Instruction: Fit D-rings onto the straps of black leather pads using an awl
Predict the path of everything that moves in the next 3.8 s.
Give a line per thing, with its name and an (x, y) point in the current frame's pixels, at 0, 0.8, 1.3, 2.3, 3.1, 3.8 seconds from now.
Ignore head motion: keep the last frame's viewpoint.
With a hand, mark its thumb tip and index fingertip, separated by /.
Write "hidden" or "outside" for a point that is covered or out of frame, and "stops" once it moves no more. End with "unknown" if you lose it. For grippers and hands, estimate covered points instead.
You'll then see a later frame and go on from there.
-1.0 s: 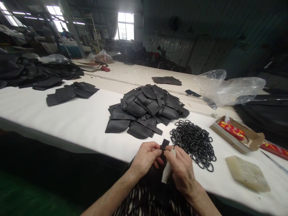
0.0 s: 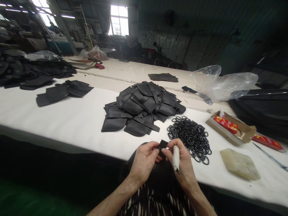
awl with white wrapped handle: (176, 156) (162, 188) (171, 197) (170, 187) (167, 187) (176, 180)
black leather pad with strap: (155, 170) (152, 161) (152, 163) (153, 167) (153, 167) (154, 169)
black D-ring: (162, 150) hidden hidden hidden hidden (153, 181)
left hand: (160, 150)/(163, 146) (154, 156)/(158, 165) (157, 161)/(161, 168) (161, 169)/(166, 172) (159, 167)/(163, 178) (156, 166)/(161, 173)
right hand: (164, 149)/(169, 151) (157, 181)/(156, 196) (162, 184)/(162, 193) (163, 174)/(164, 181) (161, 173)/(163, 179) (172, 166)/(170, 167)

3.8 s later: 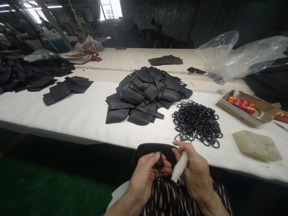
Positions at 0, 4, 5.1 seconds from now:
awl with white wrapped handle: (181, 164) (268, 186) (207, 178)
black leather pad with strap: (158, 155) (172, 148) (172, 147)
black D-ring: (159, 166) (174, 158) (174, 158)
left hand: (160, 152)/(166, 158) (173, 147)/(178, 149) (174, 147)/(179, 151)
right hand: (177, 151)/(175, 152) (245, 163)/(243, 170) (188, 163)/(189, 168)

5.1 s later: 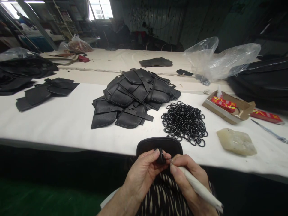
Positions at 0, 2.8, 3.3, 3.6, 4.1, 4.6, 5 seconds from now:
awl with white wrapped handle: (191, 180) hidden hidden hidden (201, 179) (175, 151) (181, 150)
black leather pad with strap: (159, 151) (98, 112) (29, 96) stops
black leather pad with strap: (131, 117) (131, 117) (133, 118) (134, 120) (136, 141) (148, 156) (151, 163)
black D-ring: (161, 161) (86, 115) hidden hidden hidden hidden hidden
left hand: (161, 150)/(166, 154) (79, 110)/(87, 103) (138, 117)/(143, 116) (139, 118)/(146, 118) (152, 127)/(146, 128) (161, 139)/(158, 146) (159, 140)/(155, 147)

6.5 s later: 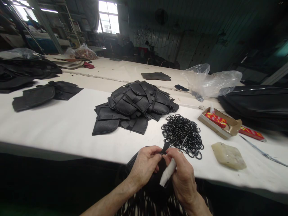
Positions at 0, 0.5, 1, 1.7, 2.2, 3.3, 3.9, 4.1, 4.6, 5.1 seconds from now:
awl with white wrapped handle: (170, 168) (172, 161) (172, 182) (177, 205) (170, 190) (173, 188) (177, 191) (173, 191) (177, 185) (180, 180)
black leather pad with strap: (153, 177) (155, 177) (157, 160) (162, 165) (161, 165) (161, 168) (160, 170) stops
black D-ring: (163, 154) (162, 151) hidden hidden hidden hidden hidden hidden hidden (160, 189)
left hand: (162, 156)/(166, 157) (163, 152)/(163, 151) (155, 152)/(165, 171) (165, 162)/(169, 171) (157, 163)/(162, 168) (163, 171)/(166, 181) (163, 173)/(163, 179) (159, 175)/(155, 172) (161, 172)/(162, 174) (160, 169)/(166, 176)
right hand: (168, 156)/(165, 157) (166, 150)/(169, 154) (167, 164)/(165, 176) (170, 184)/(168, 191) (166, 174)/(167, 180) (167, 173)/(169, 182) (171, 176)/(171, 179) (169, 175)/(168, 177) (172, 173)/(174, 172) (172, 164)/(176, 167)

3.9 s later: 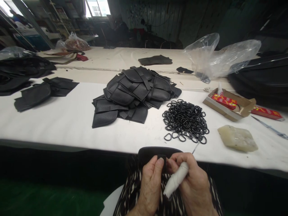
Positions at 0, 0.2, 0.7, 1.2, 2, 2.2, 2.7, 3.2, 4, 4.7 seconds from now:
awl with white wrapped handle: (178, 176) (174, 176) (177, 171) (181, 166) (180, 169) (179, 168) (175, 172) (171, 168) (173, 167) (206, 196)
left hand: (164, 159)/(164, 165) (160, 161)/(157, 159) (162, 159)/(163, 160) (161, 156)/(166, 163) (160, 156)/(167, 166) (160, 155)/(165, 164) (160, 159)/(159, 162) (162, 159)/(166, 166) (162, 157)/(168, 165) (160, 155)/(165, 158)
right hand: (172, 162)/(172, 165) (169, 161)/(169, 163) (172, 159)/(174, 159) (172, 151)/(177, 153) (170, 156)/(174, 157) (171, 154)/(176, 157) (172, 159)/(171, 163) (171, 158)/(167, 160) (170, 156)/(172, 159) (192, 182)/(184, 175)

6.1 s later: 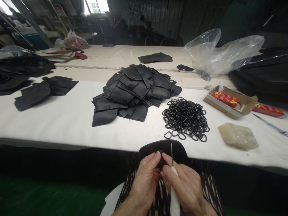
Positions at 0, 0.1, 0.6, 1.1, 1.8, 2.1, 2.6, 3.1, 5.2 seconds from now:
awl with white wrapped handle: (175, 185) (174, 186) (179, 187) (208, 190) (183, 187) (182, 187) (181, 187) (190, 189) outside
left hand: (161, 152)/(161, 154) (161, 152)/(160, 154) (161, 152)/(161, 157) (163, 151)/(169, 160) (164, 152)/(164, 163) (164, 152)/(165, 163) (165, 152)/(166, 164) (164, 152)/(169, 160) unknown
right hand: (166, 169)/(163, 169) (165, 169)/(163, 170) (167, 176)/(165, 171) (193, 194)/(189, 168) (170, 172)/(166, 166) (171, 171)/(167, 167) (170, 174)/(167, 170) (176, 176)/(172, 171) (271, 150)/(271, 160)

